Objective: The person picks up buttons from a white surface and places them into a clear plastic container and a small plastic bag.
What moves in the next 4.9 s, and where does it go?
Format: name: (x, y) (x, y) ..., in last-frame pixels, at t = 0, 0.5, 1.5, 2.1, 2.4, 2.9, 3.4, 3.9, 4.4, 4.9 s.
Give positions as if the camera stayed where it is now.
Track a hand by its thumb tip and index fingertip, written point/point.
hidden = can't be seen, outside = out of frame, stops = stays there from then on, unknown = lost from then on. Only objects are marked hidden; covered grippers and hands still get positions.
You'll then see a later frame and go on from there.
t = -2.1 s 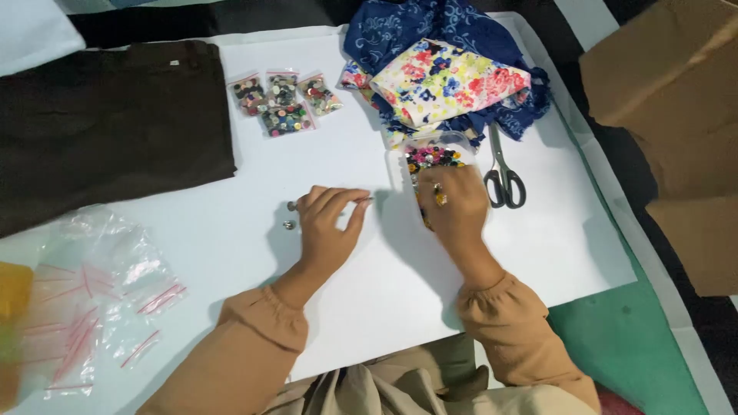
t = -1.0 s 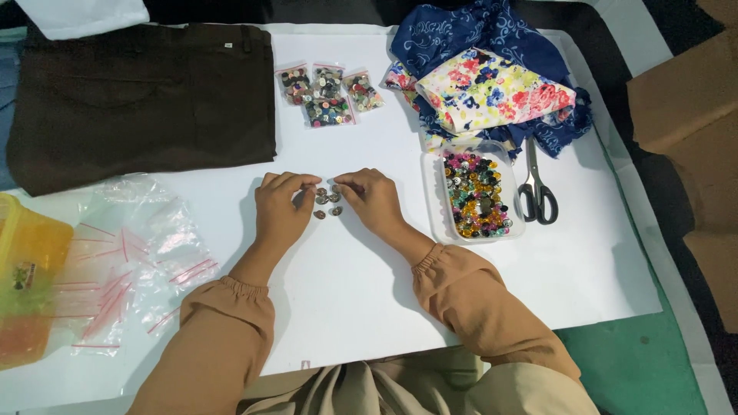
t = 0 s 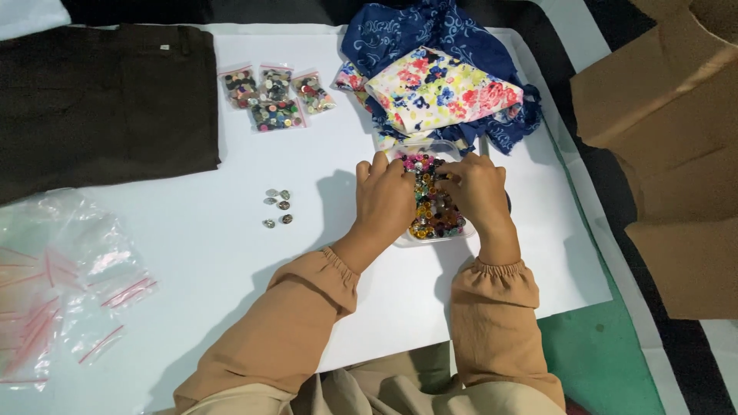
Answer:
silver button: hidden hidden hidden hidden hidden hidden hidden hidden (379, 190) (268, 230)
left hand: (406, 190)/(409, 186) (410, 187)/(413, 184) (418, 176)/(421, 172) (402, 190)/(402, 193) (404, 196)/(404, 196) (407, 182)/(411, 180) (411, 182)/(414, 179) (409, 183)/(413, 177) (375, 191)/(376, 188) (274, 235)/(268, 225)
right hand: (446, 184)/(440, 174) (446, 187)/(442, 183) (431, 167)/(429, 149) (425, 192)/(422, 186) (422, 193)/(418, 184) (425, 191)/(422, 186) (422, 200)/(417, 190) (419, 200)/(415, 193) (430, 160)/(430, 163) (308, 236)/(306, 236)

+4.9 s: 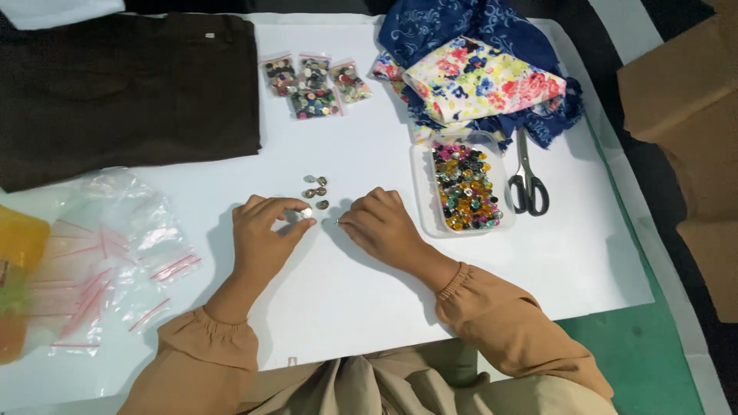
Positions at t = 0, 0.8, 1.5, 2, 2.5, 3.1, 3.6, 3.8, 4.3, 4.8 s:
small clear zip bag: (138, 301) (138, 301) (138, 301) (132, 318) (177, 293) (257, 189) (265, 197) (266, 201) (276, 197) (280, 201)
silver button: (340, 222) (317, 213) (308, 217) (308, 217) (308, 217) hidden hidden hidden hidden hidden
left hand: (311, 219)/(307, 209) (304, 223)/(303, 202) (145, 344)/(126, 314) (124, 329)/(122, 325) (173, 294)/(173, 293) (252, 188)/(246, 191) (259, 191)/(254, 198) (261, 192)/(258, 199) (285, 206)/(259, 201) (290, 205)/(270, 197)
right hand: (345, 221)/(343, 221) (322, 210)/(322, 208) (175, 318)/(159, 312) (145, 307)/(123, 314) (185, 292)/(159, 286) (268, 185)/(260, 186) (264, 194)/(269, 194) (267, 198)/(264, 194) (278, 195)/(269, 188) (280, 197)/(273, 189)

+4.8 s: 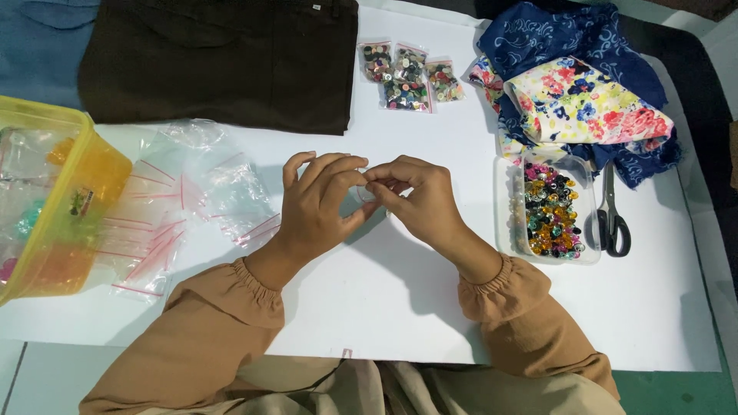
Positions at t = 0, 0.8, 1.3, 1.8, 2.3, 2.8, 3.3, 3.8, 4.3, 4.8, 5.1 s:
small clear zip bag: (364, 190) (351, 190) (347, 183) (347, 183) (350, 188) stops
silver button: (386, 172) (386, 172) (386, 172) (386, 172) (395, 164) (361, 172) hidden hidden hidden hidden hidden
left hand: (374, 196)/(364, 185) (366, 191)/(354, 175) (364, 190)/(351, 169) (364, 191)/(353, 163) stops
right hand: (370, 186)/(365, 176) (393, 183)/(390, 175) (406, 213)/(397, 205) (389, 215)/(389, 211) (396, 173)/(397, 157) (370, 181)/(373, 170) (410, 168)/(389, 160) (406, 178)/(395, 170) (385, 172)/(382, 155) (391, 168)/(386, 152) (400, 187)/(387, 171)

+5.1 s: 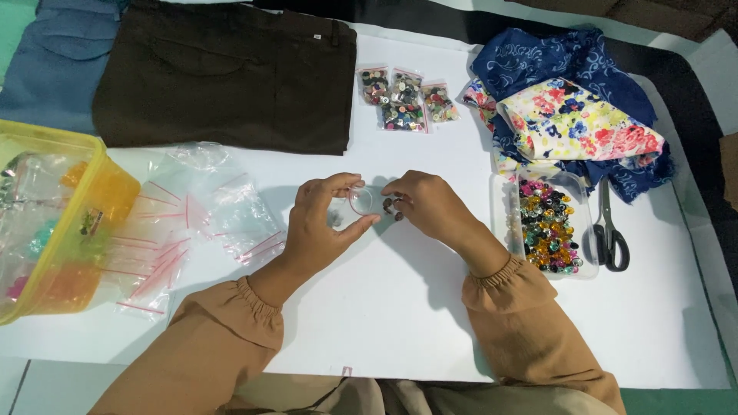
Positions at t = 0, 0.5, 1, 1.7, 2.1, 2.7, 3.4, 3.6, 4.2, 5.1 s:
small clear zip bag: (352, 205) (351, 206) (356, 205) (351, 207) (351, 208) (351, 208) (357, 209) (357, 206) (369, 206) (341, 226)
silver button: (387, 203) (389, 206) (374, 185) hidden hidden hidden hidden hidden hidden hidden
silver button: (389, 213) (389, 213) (389, 213) (389, 213) (389, 213) (390, 219) (367, 196) hidden hidden hidden
left hand: (373, 217)/(357, 180) (372, 218)/(358, 180) (375, 216)/(358, 179) (375, 217)/(356, 179) (374, 218)/(356, 180) (373, 218)/(356, 180) (374, 224)/(359, 183) (374, 219)/(361, 178) (371, 229)/(368, 174) (345, 204)/(349, 204)
right hand: (400, 202)/(387, 188) (396, 205)/(385, 198) (375, 190)/(375, 178) (401, 224)/(388, 203) (397, 223)/(385, 204) (396, 227)/(388, 218) (372, 201)/(368, 186) (386, 198)/(371, 195) (383, 194)/(381, 187) (358, 202)/(357, 201)

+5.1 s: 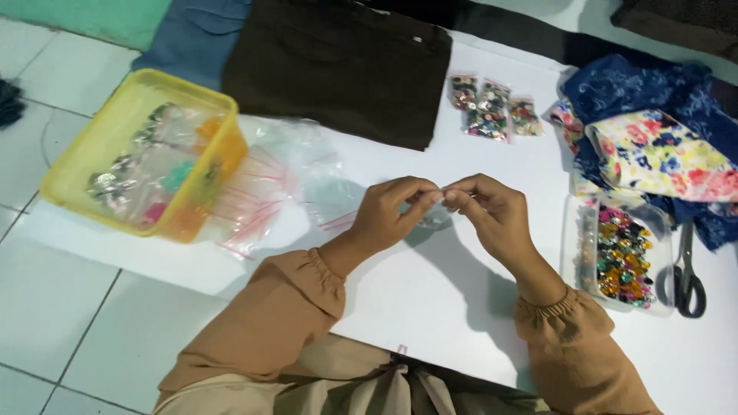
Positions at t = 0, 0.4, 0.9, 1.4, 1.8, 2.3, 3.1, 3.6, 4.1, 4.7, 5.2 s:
small clear zip bag: (436, 210) (337, 223) (130, 180) (111, 157) (120, 139) (128, 142) hidden hidden hidden hidden hidden
left hand: (437, 193)/(439, 193) (342, 213)/(340, 208) (167, 193)/(130, 169) (85, 165)/(110, 177) (83, 172)/(98, 180) (357, 184)/(358, 188) (604, 234)/(615, 232) (599, 239)/(604, 234) (622, 213)/(626, 214) (617, 198)/(626, 198) (578, 204)/(598, 198)
right hand: (444, 194)/(443, 193) (352, 238)/(349, 222) (166, 167)/(153, 151) (154, 146)/(148, 160) (188, 136)/(151, 146) (429, 208)/(413, 200) (639, 250)/(637, 234) (633, 243)/(625, 230) (642, 232)/(637, 219) (592, 229)/(593, 222) (609, 222)/(611, 222)

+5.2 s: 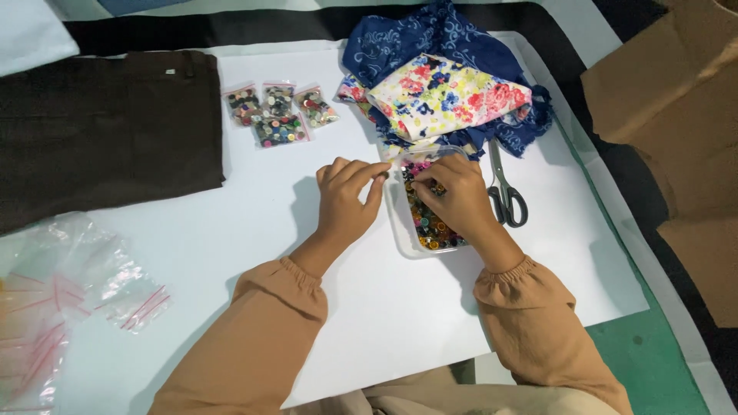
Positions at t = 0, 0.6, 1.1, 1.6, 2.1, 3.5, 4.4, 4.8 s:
dark round button: (385, 174) (298, 198) stops
left hand: (380, 179)/(390, 167) (285, 205)/(303, 194) (288, 202)/(297, 186) (341, 213)/(351, 200) (415, 201)/(420, 203) (414, 182)/(412, 183) (291, 209)/(287, 210) (290, 208)/(287, 210)
right hand: (417, 181)/(417, 182) (320, 207)/(319, 204) (315, 201)/(315, 198) (409, 168)/(404, 161) (435, 200)/(433, 193) (438, 187)/(439, 184) (326, 206)/(327, 205) (320, 201)/(320, 200)

